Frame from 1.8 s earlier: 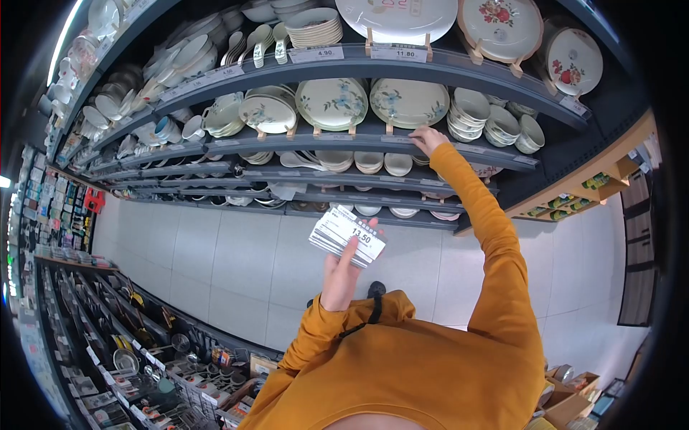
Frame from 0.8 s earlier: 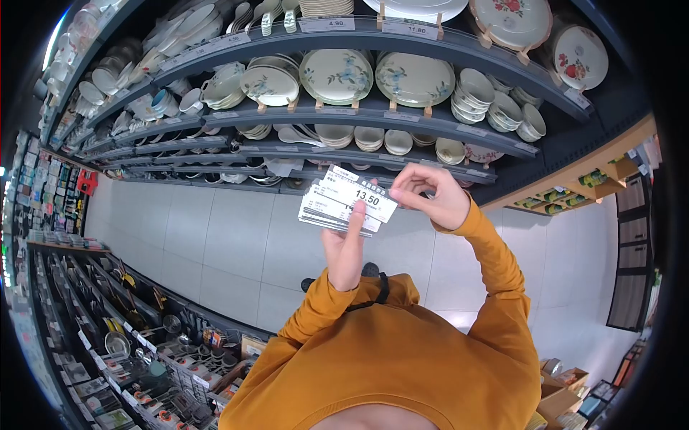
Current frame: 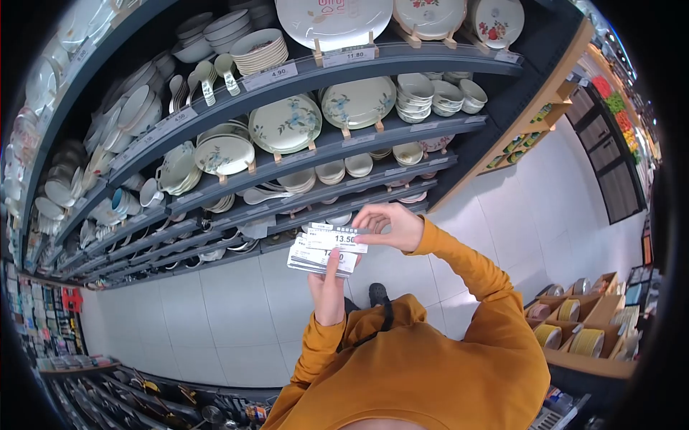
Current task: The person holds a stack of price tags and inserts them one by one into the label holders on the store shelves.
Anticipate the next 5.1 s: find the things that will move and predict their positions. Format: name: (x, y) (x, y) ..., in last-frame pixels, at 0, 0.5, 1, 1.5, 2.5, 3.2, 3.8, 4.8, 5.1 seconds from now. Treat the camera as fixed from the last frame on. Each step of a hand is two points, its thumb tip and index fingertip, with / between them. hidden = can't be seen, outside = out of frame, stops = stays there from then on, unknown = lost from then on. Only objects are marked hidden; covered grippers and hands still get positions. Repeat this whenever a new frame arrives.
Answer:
stack of price tags: (323, 256) (324, 261) (436, 214) (472, 200) (488, 176) (490, 178) (474, 183) (277, 302) (229, 351)
13.50 price tag: (336, 239) (352, 218) (441, 123) (429, 123) (433, 126) (433, 126) (433, 126) (433, 126) hidden
14.50 price tag: (325, 255) (327, 259) (440, 212) (476, 196) (495, 166) (496, 155) (479, 161) (275, 282) (219, 336)
3.00 price tag: hidden hidden hidden hidden hidden (490, 177) (474, 182) (279, 301) (230, 349)
left hand: (333, 251)/(334, 239) (334, 260)/(337, 242) (444, 214)/(440, 202) (479, 195)/(470, 188) (494, 169)/(482, 158) (495, 170)/(491, 162) (479, 174)/(474, 167) (280, 296)/(283, 280) (226, 346)/(227, 332)
right hand: (359, 242)/(357, 230) (372, 220)/(367, 210) (466, 119)/(465, 116) (460, 114)/(458, 112) (507, 162)/(504, 167) (507, 147)/(504, 150) (493, 155)/(488, 155) (305, 279)/(302, 267) (239, 333)/(238, 324)

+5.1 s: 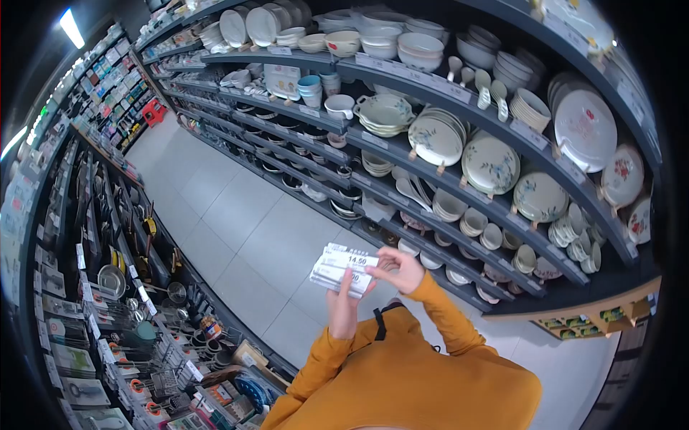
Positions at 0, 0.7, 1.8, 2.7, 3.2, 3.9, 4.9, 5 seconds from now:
stack of price tags: (340, 277) (248, 191) (206, 121) (195, 127) (197, 135) (190, 159) (161, 144) (160, 144)
14.50 price tag: (350, 259) (261, 178) (271, 43) (277, 50) (253, 50) stops
3.00 price tag: (342, 276) (250, 189) (207, 121) (196, 127) (198, 134) (196, 159) (155, 108) (152, 106)
left hand: (347, 271)/(352, 262) (251, 183)/(257, 180) (204, 118)/(217, 118) (194, 125)/(205, 124) (195, 131)/(208, 132) (191, 159)/(198, 159) (160, 141)/(167, 144) (159, 141)/(166, 144)
right hand: (370, 272)/(372, 264) (273, 163)/(275, 163) (258, 41)/(260, 37) (262, 45)/(264, 42) (231, 56)/(233, 47) (195, 169)/(202, 169) (153, 112)/(158, 108) (150, 108)/(154, 104)

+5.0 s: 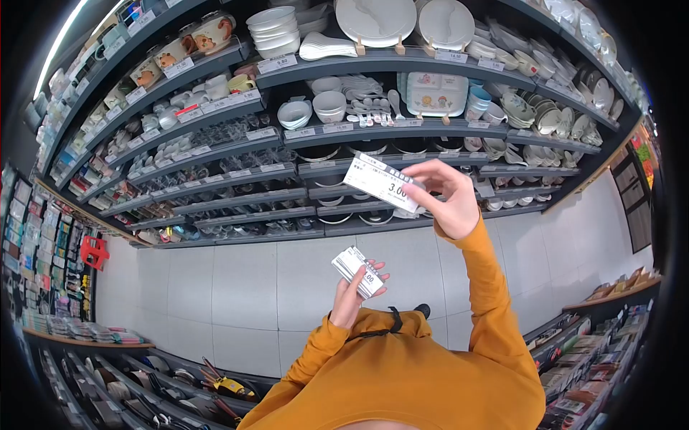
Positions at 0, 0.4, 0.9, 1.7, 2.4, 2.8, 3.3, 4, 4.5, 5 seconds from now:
stack of price tags: (357, 272) (353, 275) (343, 279) (338, 290) (346, 301) (347, 305) (350, 294) (365, 245) (391, 201) (401, 185)
3.00 price tag: (383, 183) (371, 175) (363, 181) (356, 192) (376, 201) (373, 216) (369, 211) (386, 158) (377, 106) (372, 119)
4.00 price tag: (360, 271) (355, 274) (345, 278) (340, 289) (348, 300) (349, 304) (352, 293) (368, 244) (393, 200) (404, 184)
left hand: (362, 267)/(373, 262) (358, 270)/(370, 264) (346, 275)/(359, 270) (341, 286)/(354, 280) (350, 298)/(361, 292) (350, 301)/(363, 295) (353, 290)/(365, 286) (372, 246)/(379, 238) (395, 197)/(397, 193) (404, 179)/(407, 179)
right hand: (408, 190)/(405, 174) (406, 173)/(396, 158) (401, 175)/(388, 160) (396, 188)/(382, 168) (410, 207)/(402, 176) (405, 220)/(394, 197) (396, 213)/(386, 195) (402, 161)/(401, 155) (388, 107)/(389, 105) (382, 117)/(382, 115)

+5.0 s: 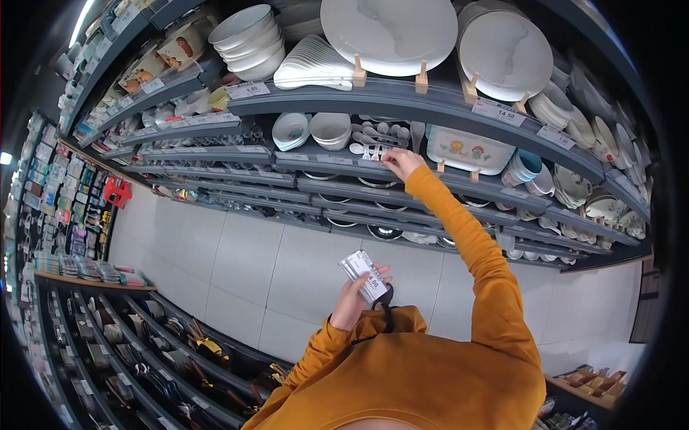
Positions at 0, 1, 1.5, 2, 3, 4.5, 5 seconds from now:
stack of price tags: (364, 275) (282, 300) (227, 326) (223, 336) (223, 330) (199, 238) (185, 202)
4.00 price tag: (367, 274) (305, 294) (243, 308) (205, 304) (173, 304) (225, 152) (237, 142)
17.90 price tag: hidden hidden hidden hidden hidden (199, 238) (187, 202)
left hand: (367, 274)/(377, 265) (292, 305)/(299, 300) (227, 325)/(238, 320) (222, 335)/(236, 334) (224, 327)/(234, 331) (195, 234)/(208, 237) (182, 201)/(194, 204)
right hand: (387, 163)/(388, 159) (311, 310)/(315, 310) (242, 327)/(249, 326) (199, 333)/(201, 327) (165, 334)/(168, 322) (216, 159)/(220, 156) (221, 143)/(227, 141)

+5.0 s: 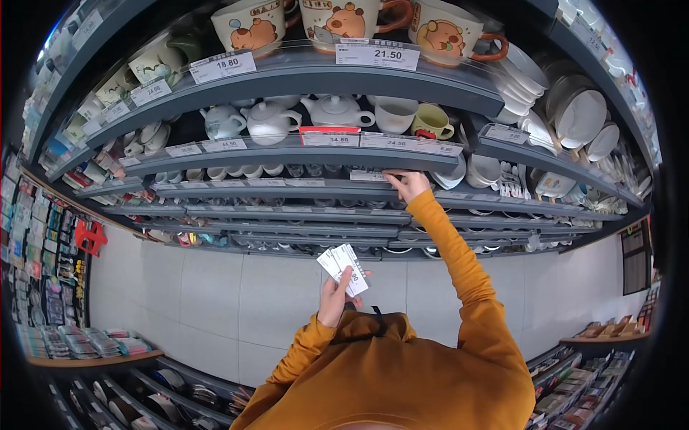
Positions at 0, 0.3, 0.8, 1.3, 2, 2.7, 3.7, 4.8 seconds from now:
stack of price tags: (342, 269) (340, 265) (346, 256) (389, 295) (440, 357) (444, 362) (407, 359) (145, 293)
4.00 price tag: (401, 176) (400, 183) (408, 186) stops
17.90 price tag: (350, 268) (349, 264) (353, 250) (395, 280) (454, 329) (460, 337) (409, 345) (143, 175)
17.80 price tag: hidden hidden hidden (383, 300) (441, 357) (446, 364) (411, 361) (145, 293)
left hand: (346, 269)/(357, 268) (343, 265)/(357, 263) (350, 259)/(363, 248) (398, 298)/(406, 281) (459, 353)/(467, 333) (441, 365)/(457, 346) (410, 361)/(416, 348) (142, 292)/(151, 285)
right hand: (388, 177)/(388, 175) (389, 183)/(389, 182) (404, 195)/(403, 185) (438, 253)/(431, 256) (481, 347)/(484, 330) (485, 351)/(486, 335) (434, 354)/(431, 336) (144, 182)/(147, 175)

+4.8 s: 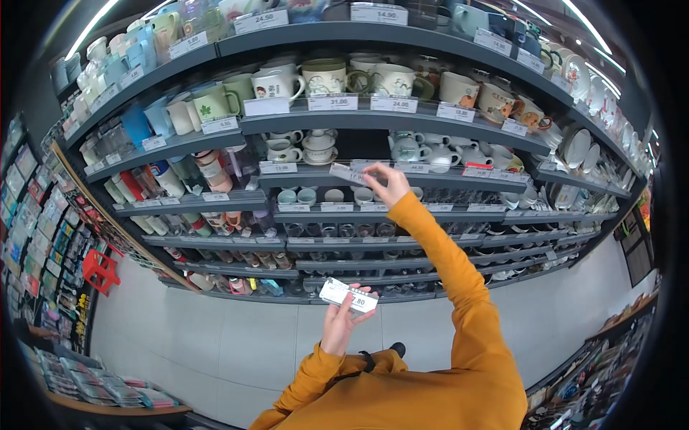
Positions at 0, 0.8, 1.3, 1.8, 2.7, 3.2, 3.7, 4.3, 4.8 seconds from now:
stack of price tags: (348, 297) (307, 290) (318, 300) (380, 319) (447, 352) (444, 358) (434, 360) (435, 364) (429, 371)
17.90 price tag: (349, 174) (318, 157) (322, 167) stops
17.80 price tag: (349, 297) (308, 290) (319, 300) (385, 319) (490, 294) (532, 266) (524, 264) (521, 268) (477, 300)
left hand: (349, 294)/(358, 286) (306, 287)/(318, 280) (320, 296)/(330, 296) (388, 318)/(391, 318) (453, 350)/(453, 341) (448, 356)/(450, 348) (436, 358)/(441, 350) (435, 361)/(442, 354) (427, 367)/(436, 361)
right hand: (367, 177)/(366, 173) (330, 156)/(331, 153) (327, 246)/(340, 253) (403, 324)/(406, 323) (502, 303)/(501, 305) (548, 269)/(540, 274) (541, 269)/(532, 272) (538, 275)/(529, 279) (498, 296)/(493, 290)

